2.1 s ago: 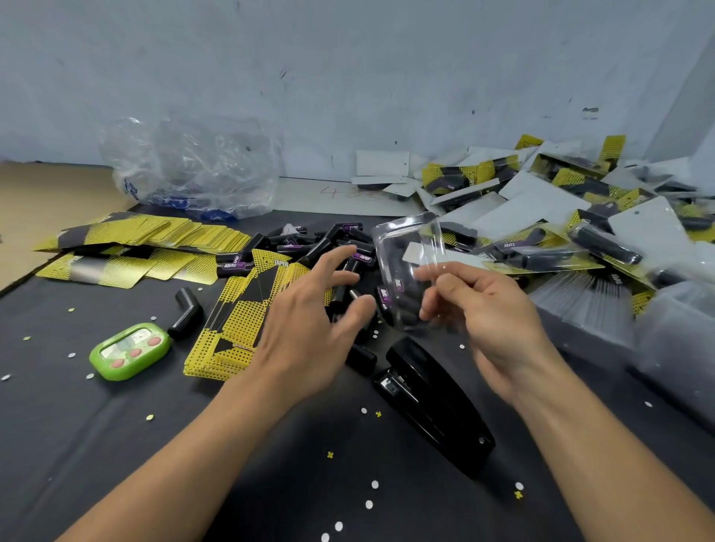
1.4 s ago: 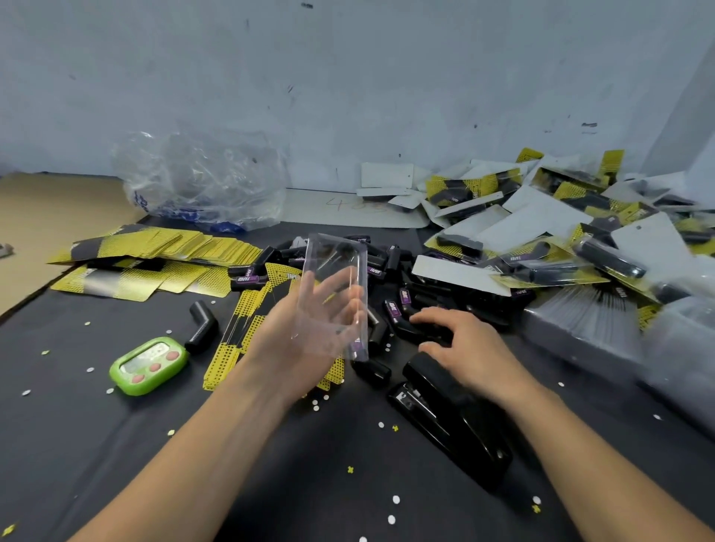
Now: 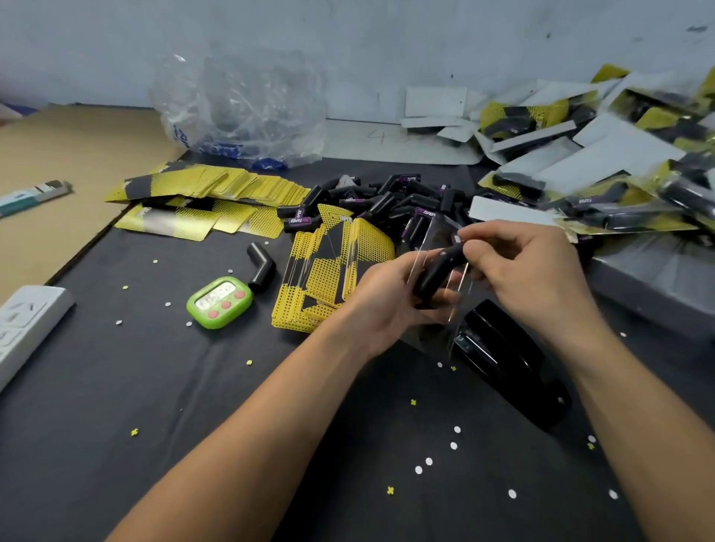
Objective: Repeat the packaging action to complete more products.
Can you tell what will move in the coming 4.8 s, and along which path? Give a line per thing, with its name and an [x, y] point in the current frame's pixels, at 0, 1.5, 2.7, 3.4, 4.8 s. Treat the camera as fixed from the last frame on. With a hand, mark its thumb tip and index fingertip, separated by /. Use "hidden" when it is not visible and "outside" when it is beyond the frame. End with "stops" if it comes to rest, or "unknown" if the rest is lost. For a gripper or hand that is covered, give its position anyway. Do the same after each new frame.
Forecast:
clear plastic blister shell: [438, 285] [418, 264] [372, 228] [352, 217] [358, 205]
black angled cap with purple label: [439, 269] [414, 261] [368, 213] [345, 203] [364, 233]
left hand: [436, 255]/[457, 264] [425, 240]/[451, 251] [381, 254]/[389, 212] [357, 243]/[363, 189] [378, 248]/[383, 220]
right hand: [464, 242]/[453, 236] [424, 273]/[422, 240] [406, 323]/[387, 270] [404, 340]/[397, 267] [466, 300]/[446, 296]

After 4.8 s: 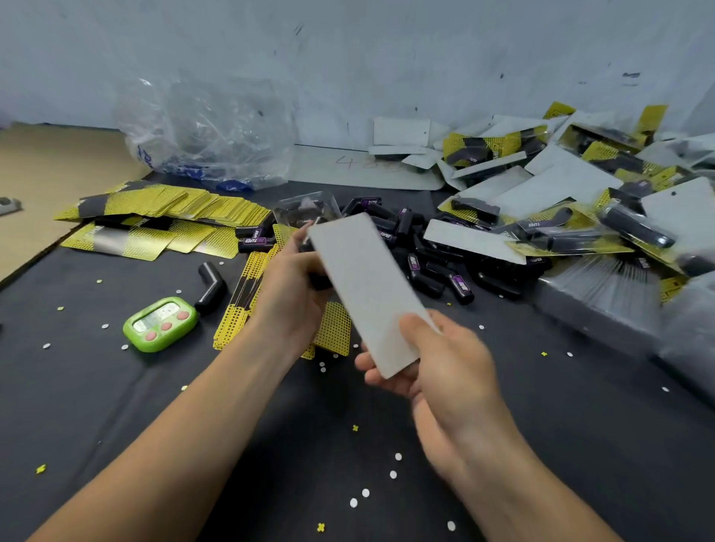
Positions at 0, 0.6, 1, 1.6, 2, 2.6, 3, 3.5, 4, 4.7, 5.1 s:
clear plastic blister shell: [306, 224] [331, 237] [345, 241] [373, 282] [354, 333] [368, 333] [366, 330] [369, 322] [375, 341] [378, 361] [383, 326]
black angled cap with purple label: [313, 251] [336, 235] [344, 243] [374, 285] [349, 341] [370, 331] [367, 330] hidden hidden hidden [392, 333]
yellow and black backing card: [372, 291] [369, 332] [358, 346] [367, 384] [364, 454] [381, 432] [375, 431] [373, 420] [371, 369] [376, 362] [367, 328]
left hand: [326, 267]/[333, 239] [325, 237]/[348, 241] [355, 264]/[361, 238] [340, 289]/[344, 286] [318, 334]/[319, 346] [330, 364]/[331, 333] [338, 388]/[337, 300] [349, 438]/[342, 302] [351, 395]/[340, 302] [345, 349]/[341, 334] [400, 366]/[373, 311]
right hand: [406, 318]/[386, 314] [403, 362]/[377, 355] [375, 384]/[360, 340] [377, 352]/[375, 365] [367, 412]/[370, 428] [387, 396]/[388, 421] [383, 386]/[383, 422] [385, 368]/[416, 441] [384, 399]/[380, 419] [394, 419]/[379, 427] [386, 408]/[386, 411]

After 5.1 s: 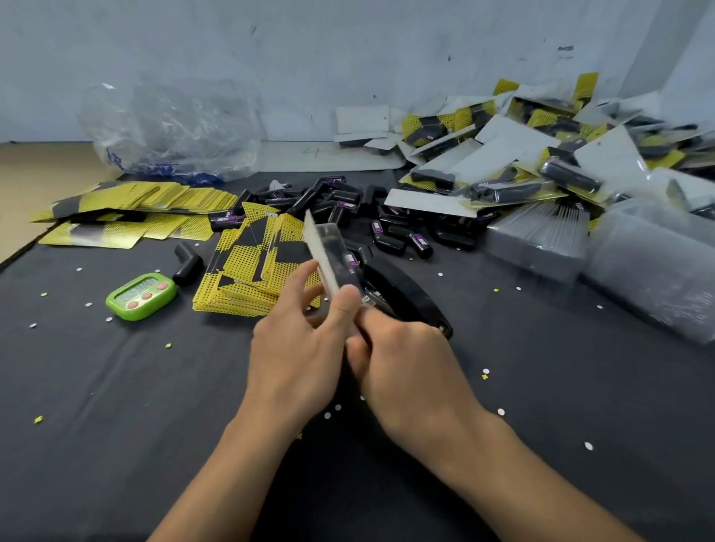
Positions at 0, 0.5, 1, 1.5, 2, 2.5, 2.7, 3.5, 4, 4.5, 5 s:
clear plastic blister shell: [338, 263] [332, 291] [297, 272] [303, 273] [312, 265] [317, 270] [318, 270] [301, 285] [310, 295] [330, 308] [314, 303]
black angled cap with purple label: [347, 268] [340, 281] [305, 270] [304, 269] [312, 265] [317, 266] [316, 265] [298, 275] [310, 295] [326, 313] [311, 309]
yellow and black backing card: [325, 266] [333, 293] [300, 276] [306, 274] [320, 268] [325, 270] [326, 271] [305, 287] [312, 297] [332, 309] [316, 304]
black stapler: [407, 295] [395, 291] [411, 336] [398, 348] [402, 351] [396, 350] [397, 349] [415, 351] [412, 357] stops
left hand: [351, 286]/[332, 256] [338, 306]/[322, 280] [308, 293]/[296, 271] [304, 288]/[298, 271] [312, 286]/[313, 261] [320, 289]/[319, 260] [317, 287]/[318, 263] [293, 292]/[275, 274] [296, 327]/[319, 278] [291, 252]/[304, 249] [278, 248]/[287, 241]
right hand: [349, 334]/[349, 337] [386, 291]/[406, 295] [428, 364]/[413, 329] [376, 384]/[390, 325] [383, 360]/[375, 339] [375, 355]/[368, 331] [367, 354]/[365, 323] [383, 336]/[391, 343] [336, 300]/[339, 320] [356, 309]/[358, 335] [346, 348]/[330, 341]

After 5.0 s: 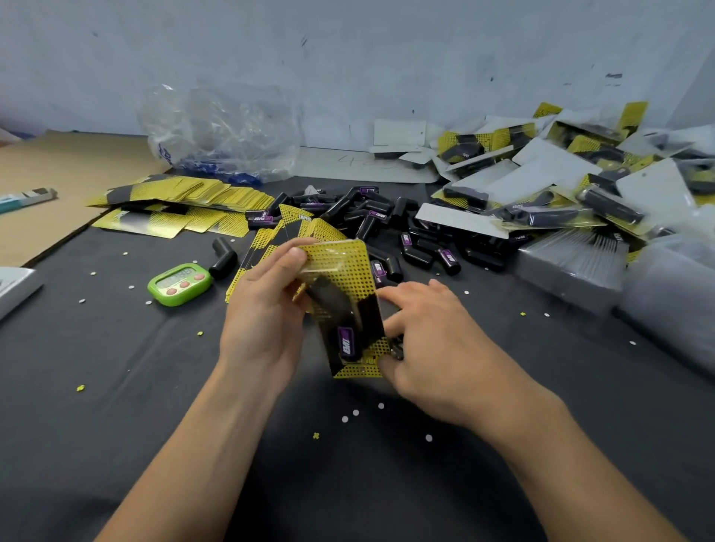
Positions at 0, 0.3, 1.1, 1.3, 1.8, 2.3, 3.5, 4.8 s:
clear plastic blister shell: [343, 307] [363, 264] hidden hidden hidden hidden hidden hidden
black angled cap with purple label: [340, 313] [362, 251] hidden hidden hidden hidden hidden hidden
yellow and black backing card: [345, 308] [365, 265] hidden hidden hidden hidden hidden hidden
stack of clear blister shells: [571, 268] [571, 268] [571, 268] [571, 268] [609, 260] [604, 248] [590, 258] [567, 271]
left hand: [314, 251]/[324, 245] [333, 272]/[350, 278] [332, 307]/[352, 290] [344, 297]/[365, 271] [388, 262]/[378, 231] [388, 263]/[377, 232] [387, 264]/[378, 236] [406, 246]/[389, 205]
right hand: [368, 354]/[353, 346] [388, 295]/[400, 322] [445, 286]/[443, 259] [481, 271]/[483, 233] [520, 281]/[502, 272] [538, 301]/[537, 284] [531, 291]/[516, 289] [491, 245]/[501, 238]

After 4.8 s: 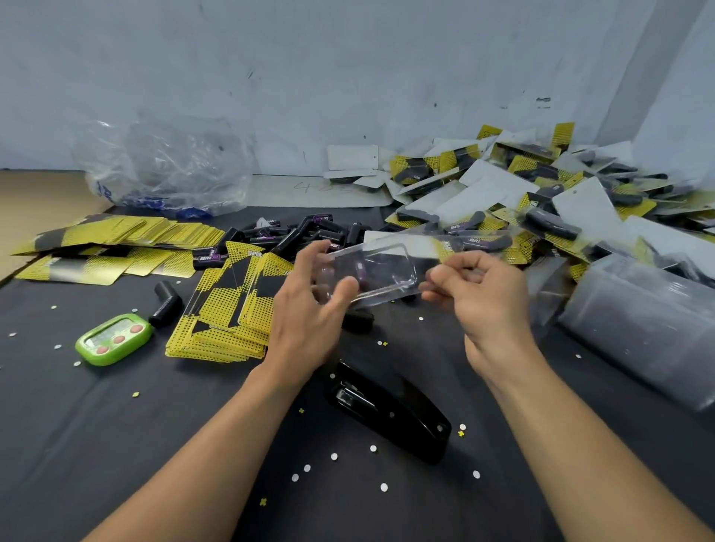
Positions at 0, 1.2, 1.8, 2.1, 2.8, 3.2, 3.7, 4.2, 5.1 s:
clear plastic blister shell: [374, 272] [341, 277] [349, 301] [346, 328] [359, 337] [357, 329] [356, 335] [353, 335] [366, 341]
clear plastic blister shell: [380, 272] [367, 286] [418, 275] stops
black angled cap with purple label: hidden hidden [400, 286] [403, 300] [360, 321] [357, 340] [355, 338] [353, 338] [368, 344]
yellow and black backing card: hidden hidden hidden hidden hidden hidden hidden [268, 294] [323, 270]
left hand: [354, 281]/[333, 240] [297, 279]/[286, 251] [294, 281]/[311, 273] [283, 298]/[305, 285] [328, 310]/[340, 299] [334, 316]/[344, 316] [323, 289]/[315, 296] [279, 315]/[256, 250] [314, 284]/[317, 270]
right hand: [437, 273]/[444, 267] [402, 278]/[425, 292] [405, 302]/[395, 276] [404, 312]/[395, 296] [382, 301]/[369, 313] [377, 324]/[370, 340] [382, 322]/[370, 329] [384, 324]/[370, 333] [376, 275]/[357, 288]

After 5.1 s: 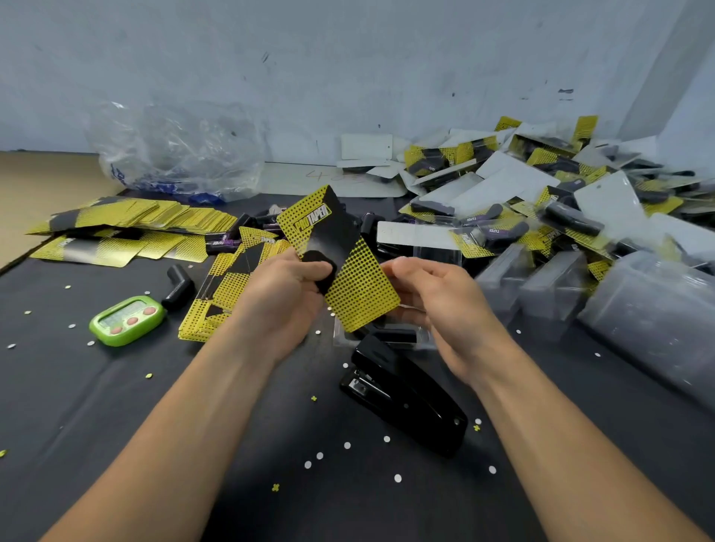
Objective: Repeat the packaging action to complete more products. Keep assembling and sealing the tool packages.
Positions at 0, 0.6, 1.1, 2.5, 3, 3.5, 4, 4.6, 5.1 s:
clear plastic blister shell: [383, 334] [383, 334] [383, 334] [389, 316] [388, 314] [397, 319] [393, 316] [389, 321] [380, 307]
yellow and black backing card: [338, 258] [382, 230] [389, 261] [462, 354] [452, 343] [458, 343] [451, 343] [442, 346] [435, 346]
left hand: [330, 272]/[333, 258] [375, 275]/[381, 272] [318, 258]/[333, 253] [352, 327]/[375, 337] [364, 333]/[373, 335] [355, 329]/[375, 335] [363, 333]/[376, 341] [358, 331]/[374, 341] [358, 327]/[367, 335]
right hand: [394, 264]/[374, 277] [392, 266]/[381, 246] [447, 247]/[413, 268] [490, 350]/[486, 351] [491, 358]/[466, 351] [478, 354]/[464, 367] [489, 331]/[468, 335] [483, 325]/[463, 336] [475, 335]/[456, 343]

